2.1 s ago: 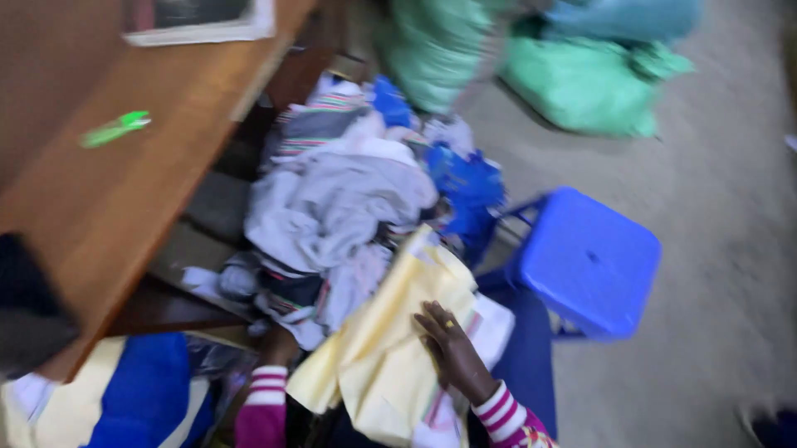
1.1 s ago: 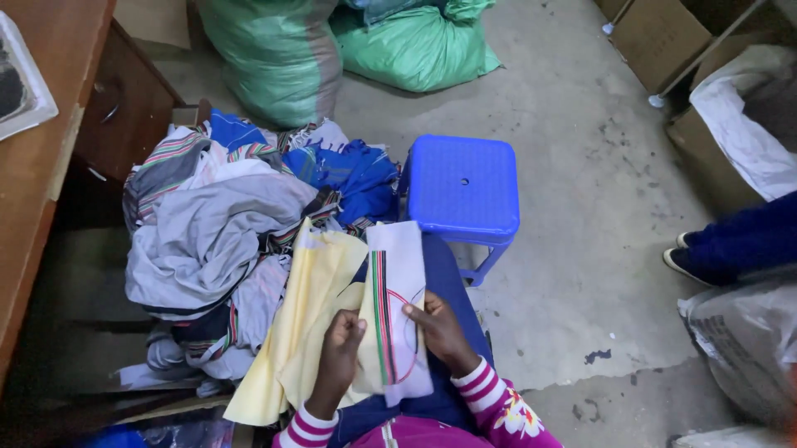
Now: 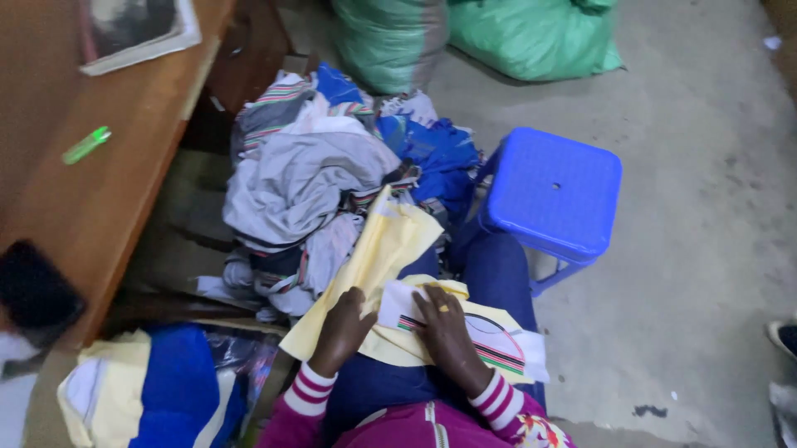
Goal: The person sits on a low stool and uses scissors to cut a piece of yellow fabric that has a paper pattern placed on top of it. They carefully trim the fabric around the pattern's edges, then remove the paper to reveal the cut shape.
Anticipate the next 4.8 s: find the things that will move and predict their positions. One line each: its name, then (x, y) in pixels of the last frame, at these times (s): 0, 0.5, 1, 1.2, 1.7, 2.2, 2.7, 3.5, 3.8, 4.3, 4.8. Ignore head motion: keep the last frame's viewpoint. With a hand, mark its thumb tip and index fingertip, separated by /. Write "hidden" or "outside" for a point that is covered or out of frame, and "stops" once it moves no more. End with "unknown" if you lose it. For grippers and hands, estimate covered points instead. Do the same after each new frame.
black-handled scissors: hidden outside outside outside outside (223, 263) (413, 313) (397, 302) (387, 302) (378, 354) (388, 347)
yellow fabric with striped embroidery: (448, 333) (449, 329) (440, 322) (432, 311) (436, 316) (429, 320) (458, 326) (456, 323) (452, 322) (444, 320) (451, 323)
white pattern paper piece: (463, 329) (470, 324) (454, 315) (446, 305) (455, 314) (462, 308) (480, 324) (467, 316) (465, 315) (478, 310) (474, 311)
left hand: (380, 316)/(367, 313) (401, 312)/(398, 309) (347, 297)/(359, 302) (150, 226)/(165, 225) outside (234, 298)/(238, 280) (391, 336)/(388, 351) (392, 341)/(381, 329) (383, 331)/(368, 330) (377, 396)/(366, 398) (381, 389)/(378, 392)
right hand: (414, 327)/(414, 295) (405, 320)/(402, 318) (389, 315)/(400, 316) (403, 309)/(413, 320) (381, 318)/(398, 329) (408, 292)/(413, 311) (418, 292)/(410, 304) (414, 296)/(411, 304) (407, 293)/(409, 301) (424, 278)/(426, 287) (425, 291)/(435, 297)

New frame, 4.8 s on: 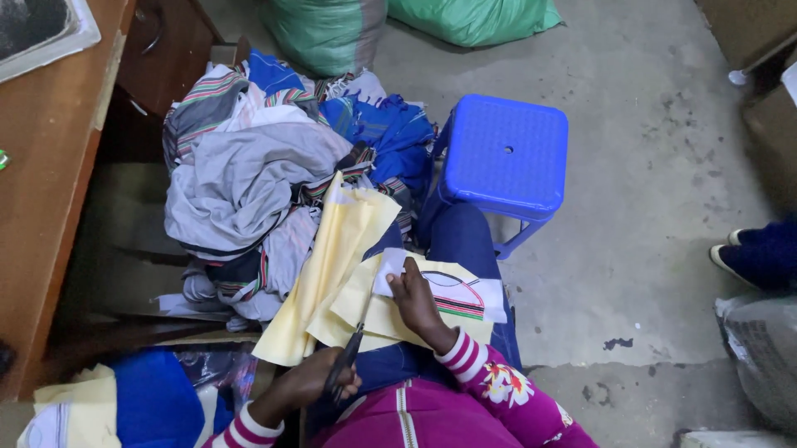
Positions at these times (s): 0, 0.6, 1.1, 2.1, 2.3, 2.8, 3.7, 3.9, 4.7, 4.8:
black-handled scissors: (356, 336) (357, 321) (329, 323) (397, 334) stops
yellow fabric with striped embroidery: (417, 301) (412, 306) (413, 306) (410, 307) (412, 306) (399, 298) (403, 285) (408, 284) stops
white pattern paper piece: (438, 286) (433, 291) (431, 298) (385, 274) (380, 278) (414, 274) (403, 274) (402, 281) (419, 300) (421, 295)
left hand: (356, 378)/(354, 381) (360, 367)/(350, 372) (284, 365)/(288, 346) (372, 294)/(363, 278) (372, 290)/(370, 285) (359, 290)/(357, 287) (380, 285)/(377, 282) (393, 297)/(389, 285) (415, 328)/(422, 322) (415, 327)/(419, 323)
right hand: (388, 274)/(399, 278) (386, 300)/(394, 300) (409, 304)/(392, 297) (391, 273)/(379, 262) (377, 286)/(364, 270) (403, 270)/(404, 269) (419, 275)/(414, 276) (398, 302)/(391, 327) (416, 300)/(417, 303) (420, 302)/(418, 291)

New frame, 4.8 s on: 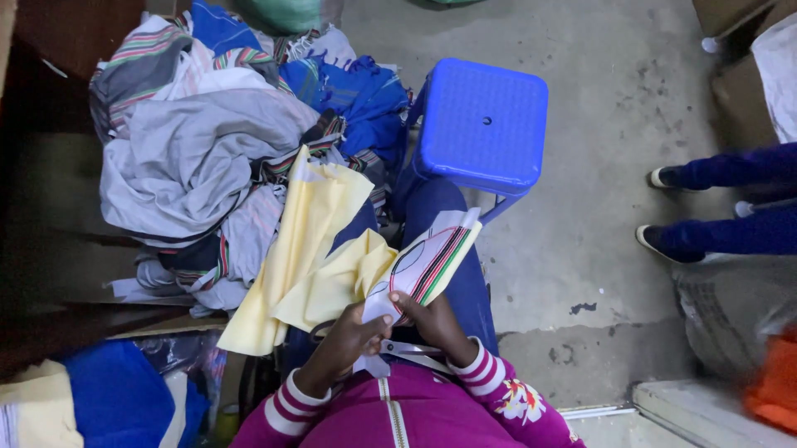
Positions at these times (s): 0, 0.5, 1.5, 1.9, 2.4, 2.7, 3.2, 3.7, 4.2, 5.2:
yellow fabric with striped embroidery: (389, 276) (382, 282) (380, 292) (377, 293) (374, 294) (391, 294) (386, 289) (381, 277) (393, 291) (398, 301)
white pattern paper piece: (398, 284) (403, 289) (381, 332) (384, 332) (391, 309) (362, 302) (374, 291) (403, 276) (383, 274) (384, 273)
left hand: (393, 318)/(397, 313) (397, 348)/(384, 359) (384, 333)/(377, 330) (385, 321)/(369, 324) (380, 317)/(387, 314) (368, 310)/(375, 308) (360, 298)/(360, 302) (397, 340)/(391, 336) (376, 275)/(362, 278) (394, 278)/(386, 242)
right hand: (397, 291)/(395, 279) (385, 325)/(386, 321) (397, 325)/(392, 293) (373, 305)/(384, 320) (375, 268)/(387, 285) (376, 273)/(378, 284) (449, 273)/(445, 255) (425, 241)/(415, 232) (407, 279)/(421, 290) (416, 281)/(406, 273)

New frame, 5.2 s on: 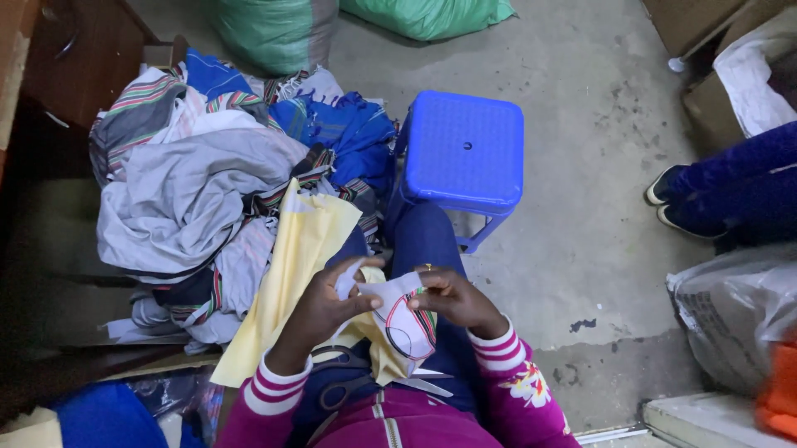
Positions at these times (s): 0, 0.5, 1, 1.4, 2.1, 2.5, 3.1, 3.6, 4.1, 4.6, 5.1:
black-handled scissors: (380, 377) (380, 377) (380, 377) (380, 377) (380, 377) (380, 377) (380, 377) (380, 377) (351, 372) (293, 390) (297, 380)
yellow fabric with striped embroidery: (389, 321) (358, 299) (359, 301) (354, 301) (341, 305) (339, 302) (362, 300) (351, 299) stops
white pattern paper piece: (374, 294) (365, 291) (378, 298) (372, 293) (365, 305) (255, 316) (153, 326) hidden hidden hidden hidden
small white paper scrap: hidden hidden hidden hidden hidden (360, 285) (386, 275) (389, 273) (383, 276) (378, 278) (371, 259)
left hand: (383, 298)/(375, 264) (391, 305)/(392, 308) (376, 283)/(379, 286) (382, 275)/(387, 282) (339, 293)/(354, 290) (370, 325)/(376, 305) (176, 318)/(177, 323) (264, 364)/(261, 375) (343, 377)/(341, 350) (305, 412)/(308, 410) (292, 396)/(303, 409)
right hand: (406, 301)/(396, 294) (403, 283)/(383, 284) (393, 276)/(381, 293) (398, 270)/(386, 275) (385, 265)/(372, 272) (371, 269)/(353, 280) (389, 257)/(381, 253) (388, 270)/(384, 264) (379, 278)/(371, 274) (373, 273)/(369, 277) (374, 255)/(393, 274)

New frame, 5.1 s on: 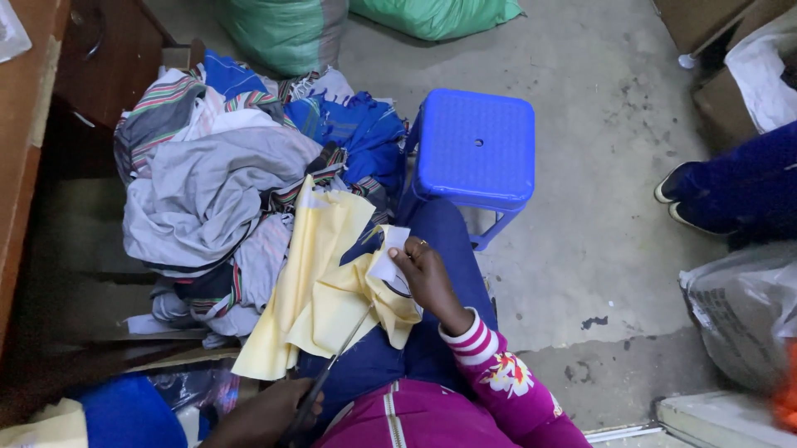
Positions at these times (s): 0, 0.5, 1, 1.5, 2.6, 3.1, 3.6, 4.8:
black-handled scissors: (326, 371) (328, 334) (329, 329) (328, 319) (360, 348) stops
yellow fabric with striped embroidery: (367, 296) (348, 296) (349, 293) (350, 291) (352, 271) (347, 256) (341, 268) (373, 280)
small white paper scrap: (391, 255) (358, 276) (357, 293) (347, 306) (371, 312) (348, 297) (180, 326) hidden
left hand: (316, 390)/(327, 403) (331, 372)/(331, 371) (325, 371)/(332, 351) (331, 362)/(320, 363) (339, 331)/(327, 340) (333, 298)/(331, 299) (164, 328)/(160, 333) (368, 267)/(364, 260)
right hand: (394, 250)/(413, 269) (360, 276)/(379, 295) (354, 295)/(379, 311) (348, 302)/(354, 310) (365, 307)/(355, 290) (360, 329)/(370, 315) (363, 320)/(374, 318) (378, 269)/(387, 241)

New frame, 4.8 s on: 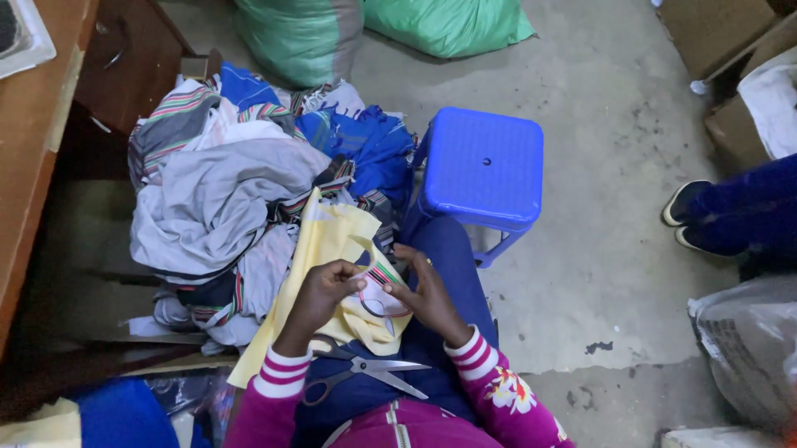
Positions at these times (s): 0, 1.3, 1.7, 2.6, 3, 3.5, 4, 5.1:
yellow fabric with striped embroidery: (374, 299) (395, 311) (386, 312) (489, 156) (468, 177) (475, 180) stops
folded yellow fabric piece: (311, 261) (311, 261) (311, 261) (316, 257) (318, 261) (319, 258) (363, 263) (375, 313)
left hand: (369, 284)/(366, 277) (390, 291)/(386, 296) (379, 300)/(376, 303) (307, 266)/(303, 267) (286, 269)/(295, 264) (302, 273)/(293, 278) (367, 300)/(361, 289) (339, 277)/(324, 257)
right hand: (379, 287)/(390, 259) (388, 272)/(390, 285) (387, 269)/(391, 283) (564, 164)/(564, 162) (510, 205)/(519, 211) (470, 233)/(476, 228) (455, 258)/(420, 253) (388, 287)/(397, 262)

